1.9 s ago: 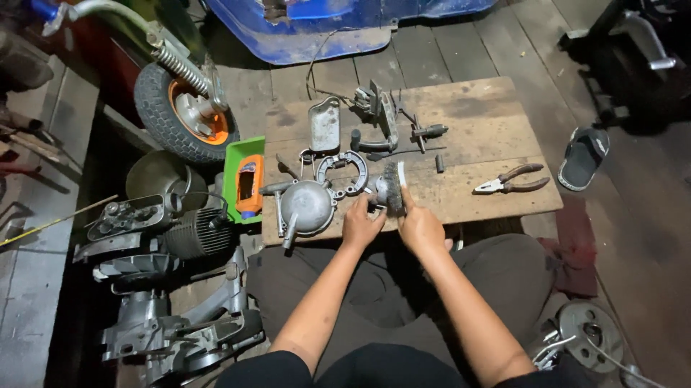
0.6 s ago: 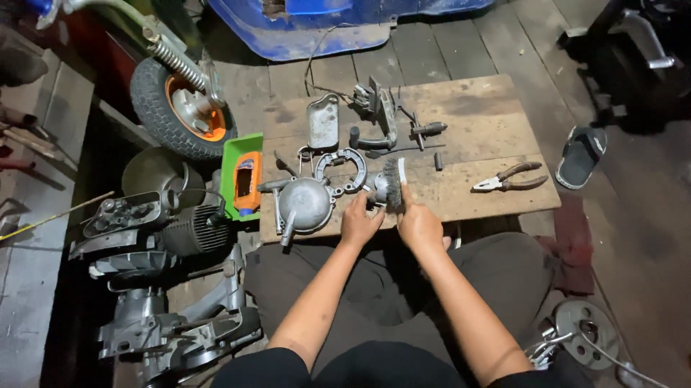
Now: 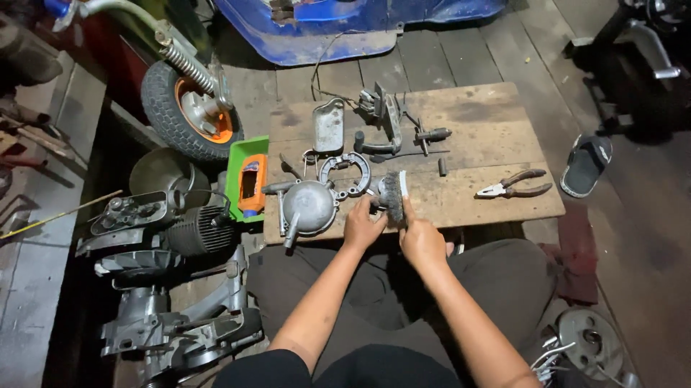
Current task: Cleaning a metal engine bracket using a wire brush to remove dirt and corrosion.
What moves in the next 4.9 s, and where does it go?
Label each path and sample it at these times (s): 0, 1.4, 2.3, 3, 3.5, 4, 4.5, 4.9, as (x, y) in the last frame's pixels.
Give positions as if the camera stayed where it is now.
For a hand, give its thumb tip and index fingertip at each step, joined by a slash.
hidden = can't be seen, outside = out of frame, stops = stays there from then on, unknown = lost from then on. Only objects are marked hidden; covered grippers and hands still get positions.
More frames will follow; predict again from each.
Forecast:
right hand: (405, 230)/(408, 198) (410, 223)/(413, 192) (410, 227)/(413, 197) (405, 219)/(410, 189) stops

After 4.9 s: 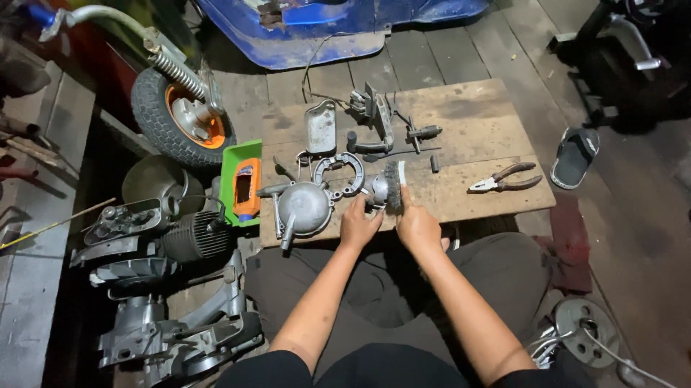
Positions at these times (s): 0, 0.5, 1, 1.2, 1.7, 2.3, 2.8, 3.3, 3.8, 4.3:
wire brush: (396, 190) (396, 190) (400, 193) (402, 198) (401, 193) (408, 194) (428, 185) (416, 183) stops
small rounded metal engine bracket: (377, 192) (377, 192) (379, 191) (380, 191) (380, 191) (379, 191) (387, 185) (394, 193) stops
left hand: (383, 213)/(372, 203) (383, 213)/(372, 204) (383, 213)/(372, 204) (383, 213)/(372, 204) (383, 214)/(372, 204) (382, 215)/(369, 203) (391, 201)/(378, 185) (387, 205)/(393, 180) stops
right hand: (402, 216)/(407, 186) (401, 216)/(405, 186) (404, 220)/(410, 190) (407, 227)/(413, 197) (408, 220)/(410, 192) (416, 222)/(416, 196) (420, 211)/(436, 193) (406, 212)/(425, 189) (409, 209)/(422, 190) (417, 205)/(417, 201)

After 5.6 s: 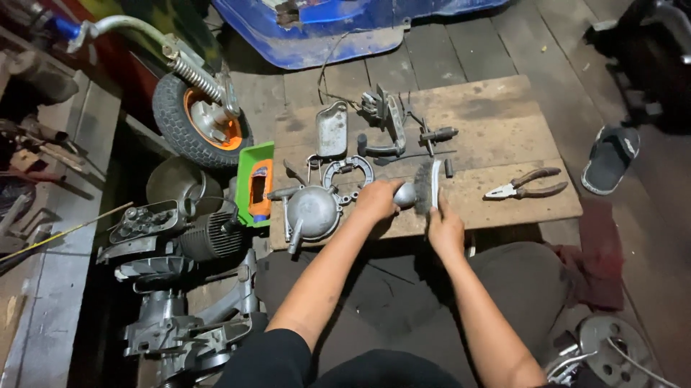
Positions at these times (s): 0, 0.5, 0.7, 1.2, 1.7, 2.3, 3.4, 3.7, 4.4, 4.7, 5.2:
wire brush: (430, 190) (429, 191) (416, 200) (423, 199) (427, 204) (426, 185) (426, 198) (418, 176) (417, 160) (426, 198) (415, 162)
right hand: (432, 209)/(438, 194) (428, 215)/(437, 198) (419, 225)/(426, 206) (425, 222)/(431, 199) (434, 231)/(439, 206) (433, 217)/(435, 190) (434, 227)/(436, 199) (429, 202)/(426, 177) (425, 185)/(427, 161) (431, 224)/(432, 198) (424, 188)/(424, 163)

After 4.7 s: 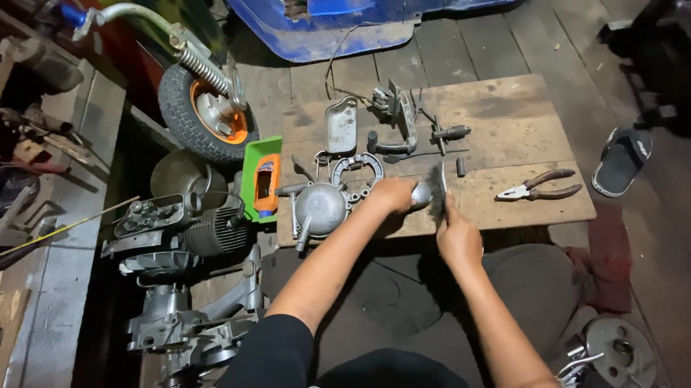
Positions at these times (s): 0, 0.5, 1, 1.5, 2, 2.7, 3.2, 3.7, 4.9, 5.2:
wire brush: (441, 195) (429, 158) (441, 185) (439, 188) (439, 197) (434, 182) (442, 193) (441, 196) (435, 181) (439, 193)
left hand: (416, 200)/(410, 192) (412, 199)/(408, 191) (409, 205)/(409, 194) (414, 201)/(411, 189) (412, 200)/(406, 189) (411, 200)/(406, 189) (412, 198)/(407, 187) (414, 199)/(408, 186) (409, 192)/(400, 183) (415, 190)/(408, 173)
right hand: (445, 223)/(447, 196) (438, 185)/(438, 160) (444, 216)/(451, 186) (448, 216)/(449, 192) (449, 227)/(449, 201) (447, 214)/(443, 186) (455, 222)/(452, 198) (455, 225)/(451, 198) (446, 213)/(444, 187) (446, 216)/(449, 195)

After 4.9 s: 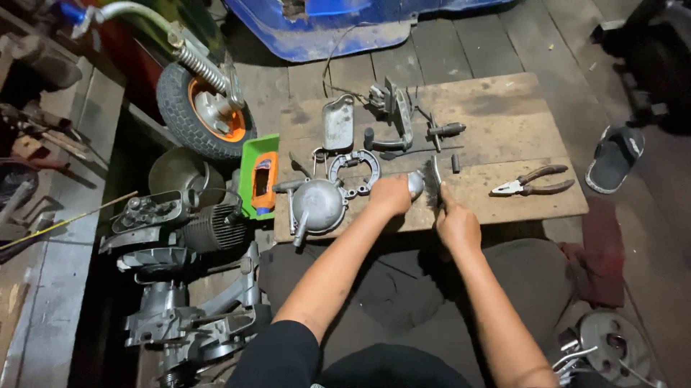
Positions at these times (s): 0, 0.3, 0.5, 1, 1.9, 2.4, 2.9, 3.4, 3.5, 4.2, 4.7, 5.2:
wire brush: (433, 182) (438, 194) (436, 191) (441, 190) (433, 162) (426, 175) (441, 178) (442, 178) (433, 178) (442, 190) (448, 172) (447, 175)
small rounded metal engine bracket: (415, 185) (414, 184) (413, 183) (414, 190) (416, 192) (417, 192) (416, 187) (417, 188) (417, 187) (419, 187) (421, 195) (422, 202)
left hand: (408, 193)/(399, 184) (413, 191)/(407, 175) (418, 190)/(401, 174) (415, 197)/(410, 175) (408, 189)/(398, 184) (411, 191)/(401, 190) (415, 192)/(401, 188) (415, 194)/(401, 187) (416, 194)/(403, 188) (416, 197)/(409, 179) (424, 209)/(412, 192) (427, 220)/(420, 193)
right hand: (444, 214)/(442, 188) (444, 217)/(448, 196) (442, 216)/(446, 195) (445, 215)/(450, 194) (440, 188)/(444, 165) (433, 206)/(434, 181) (449, 207)/(451, 185) (451, 206)/(451, 182) (442, 206)/(439, 182) (455, 217)/(451, 196) (456, 195)/(459, 174) (455, 196)/(457, 183)

